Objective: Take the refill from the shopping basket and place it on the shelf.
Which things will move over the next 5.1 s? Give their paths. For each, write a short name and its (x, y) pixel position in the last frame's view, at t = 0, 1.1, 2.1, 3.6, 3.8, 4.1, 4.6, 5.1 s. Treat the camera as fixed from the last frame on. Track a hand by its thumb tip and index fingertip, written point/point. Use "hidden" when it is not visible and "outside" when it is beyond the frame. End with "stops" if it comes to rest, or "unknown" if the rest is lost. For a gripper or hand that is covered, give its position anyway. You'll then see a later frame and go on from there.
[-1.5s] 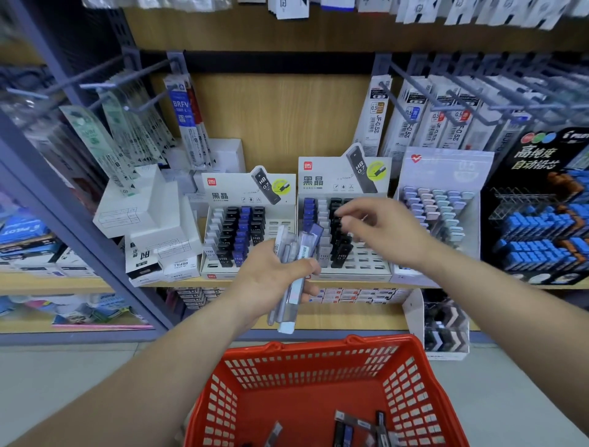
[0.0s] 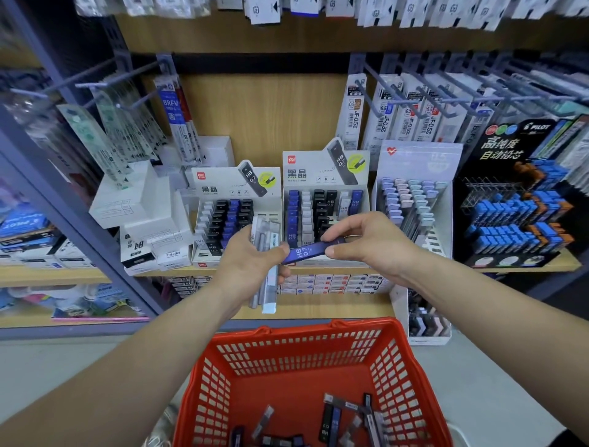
bunch of pale refill cases: (264, 253) (264, 256) (262, 256) (283, 256) (300, 268) (335, 260) (348, 260) (351, 262)
dark blue refill case: (308, 251) (359, 209) stops
clear refill case with light blue cap: (271, 272) (270, 270) (271, 270) (356, 277) (405, 257) (465, 232) (455, 204) (451, 207)
clear grey refill case: hidden hidden hidden hidden (276, 307) (283, 341) (295, 409) (295, 409)
left hand: (288, 246)/(278, 237) (287, 249)/(279, 246) (289, 249)/(275, 241) (321, 250)/(306, 244) (332, 259)/(323, 252) (360, 254)/(358, 255) (373, 251)/(371, 255) (376, 252)/(371, 255)
right hand: (324, 253)/(324, 241) (367, 196)/(373, 191) (362, 192)/(356, 193) (350, 272)/(346, 258) (399, 252)/(395, 210) (477, 205)/(481, 195) (470, 187)/(472, 180) (463, 196)/(464, 192)

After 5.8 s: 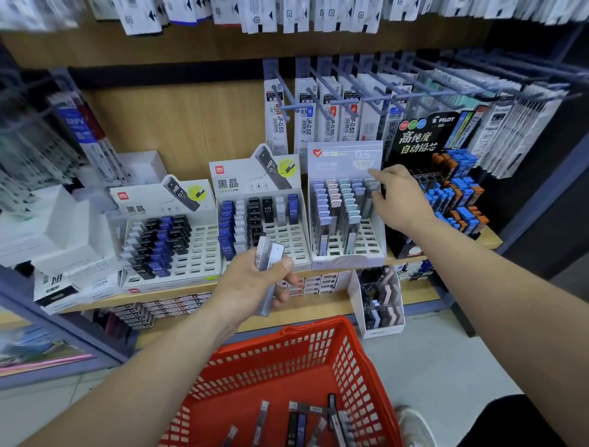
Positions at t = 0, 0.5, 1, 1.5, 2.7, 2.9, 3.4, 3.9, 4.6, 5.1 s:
bunch of pale refill cases: (267, 267) (235, 290) (189, 279) (193, 272) (202, 271) (186, 261) (190, 257) (206, 270) (196, 277) (209, 267)
white refill case: hidden (244, 292) (270, 235) (281, 217) (262, 215) (262, 215) (262, 215) (262, 215) hidden hidden
white refill case: hidden hidden hidden hidden (214, 274) (217, 258) (227, 265) (289, 212) (281, 220) (283, 220)
left hand: (289, 256)/(290, 261) (269, 282)/(265, 280) (207, 276)/(205, 277) (206, 269)/(211, 267) (226, 273)/(227, 266) (216, 267)/(212, 262) (222, 261)/(216, 259) (216, 282)/(221, 268) (208, 275)/(207, 262) (208, 275)/(214, 261)
right hand: (377, 191)/(375, 172) (248, 263)/(249, 260) (293, 214)/(292, 211) (289, 210)/(288, 205) (221, 260)/(222, 262) (237, 241)/(236, 237) (229, 276)/(210, 232) (289, 198)/(282, 186) (288, 216)/(287, 209) (287, 209)/(287, 206)

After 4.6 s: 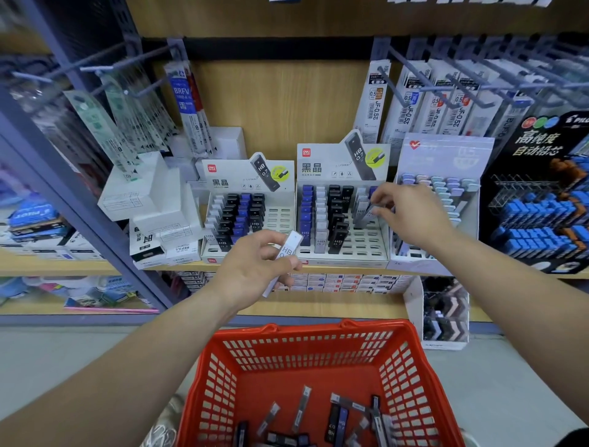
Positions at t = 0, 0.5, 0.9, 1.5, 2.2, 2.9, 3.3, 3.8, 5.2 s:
bunch of pale refill cases: (283, 258) (296, 249) (320, 238) (372, 214) (368, 220) hidden hidden hidden hidden
left hand: (296, 258)/(295, 245) (295, 258)/(301, 245) (325, 243)/(322, 232) (335, 255)/(327, 219) (332, 256)/(327, 217) (320, 328)/(317, 313) (286, 423)/(275, 411) (284, 419)/(271, 408) (302, 410)/(299, 402)
right hand: (374, 208)/(374, 201) (373, 202)/(372, 198) (335, 208)/(328, 208) (379, 209)/(378, 205) (373, 210)/(371, 208) (358, 285)/(362, 281) (364, 421)/(371, 393) (331, 432)/(352, 398) (308, 424)/(309, 412)

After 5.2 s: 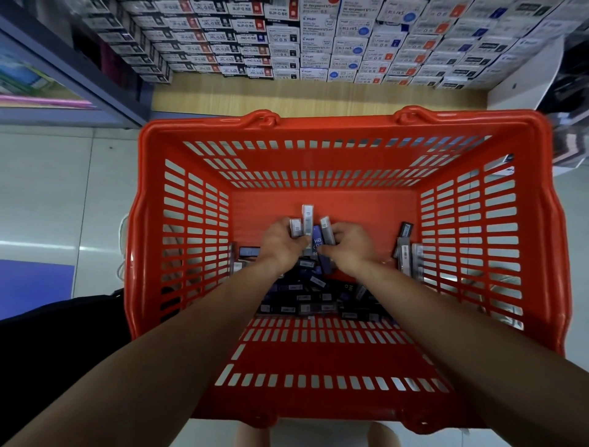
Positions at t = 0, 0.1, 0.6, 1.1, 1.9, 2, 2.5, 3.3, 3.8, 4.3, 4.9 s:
clear grey refill case: (307, 226) (304, 225) (309, 224) (294, 219) hidden hidden hidden hidden hidden hidden hidden
bunch of mixed refill cases: (302, 232) (302, 232) (308, 235) (304, 234) (269, 214) (270, 214) (273, 216) (307, 237) (307, 239) (287, 223) (290, 226)
black refill case: hidden hidden hidden hidden hidden hidden hidden (333, 231) (330, 234) (302, 200) (304, 214)
left hand: (309, 236)/(305, 227) (308, 237)/(302, 227) (312, 236)/(305, 223) (310, 221)/(310, 224) (279, 218)/(271, 210) (280, 220)/(273, 211) (283, 226)/(280, 220) (335, 246)/(330, 234) (331, 248)/(323, 233) (308, 211)/(306, 213) (306, 223)/(303, 222)
right hand: (315, 249)/(318, 239) (316, 246)/(316, 239) (320, 238)/(309, 230) (309, 236)/(313, 229) (296, 302)/(296, 266) (299, 308)/(302, 277) (317, 297)/(313, 280) (321, 230)/(328, 218) (317, 233)/(327, 224) (295, 258)/(298, 236) (339, 230)/(335, 230)

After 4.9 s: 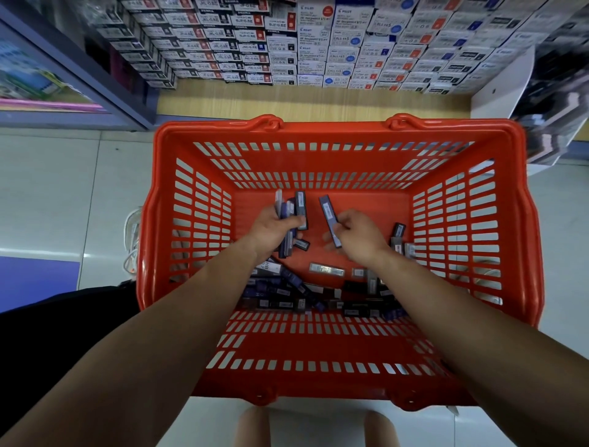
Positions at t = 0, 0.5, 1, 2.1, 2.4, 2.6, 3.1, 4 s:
bunch of mixed refill cases: (288, 221) (294, 219) (285, 197) hidden hidden hidden hidden hidden
dark blue refill case: (330, 221) (321, 212) (351, 220) hidden hidden outside outside outside
black refill case: (301, 210) (305, 215) (300, 194) hidden hidden hidden hidden hidden
left hand: (303, 219)/(301, 218) (311, 224)/(300, 219) (318, 200)/(298, 183) unknown
right hand: (334, 225)/(331, 225) (330, 215)/(323, 213) (367, 207)/(363, 205) unknown

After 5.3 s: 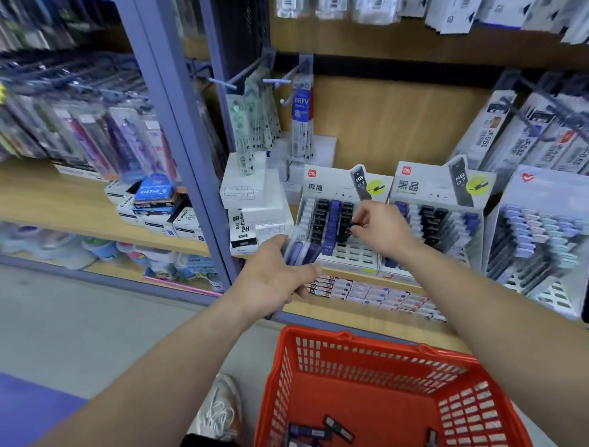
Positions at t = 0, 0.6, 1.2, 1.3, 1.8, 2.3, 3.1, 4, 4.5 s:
bunch of mixed refill cases: (300, 252) (301, 247) (380, 281) (384, 281) (379, 271) (388, 276) (321, 246) stops
dark blue refill case: hidden hidden (400, 290) (418, 298) (425, 322) (488, 281) (371, 222) (363, 212) (359, 213)
left hand: (320, 264)/(302, 260) (320, 257)/(305, 254) (408, 301)/(388, 284) (411, 300)/(392, 284) (408, 283)/(394, 275) (416, 290)/(396, 278) (338, 258)/(319, 256) (340, 255)/(325, 251) (336, 257)/(325, 250)
right hand: (354, 230)/(355, 226) (348, 229)/(345, 228) (408, 282)/(408, 278) (434, 287)/(428, 282) (422, 323)/(413, 293) (490, 273)/(502, 267) (376, 215)/(371, 213) (371, 208)/(367, 205) (365, 208)/(358, 206)

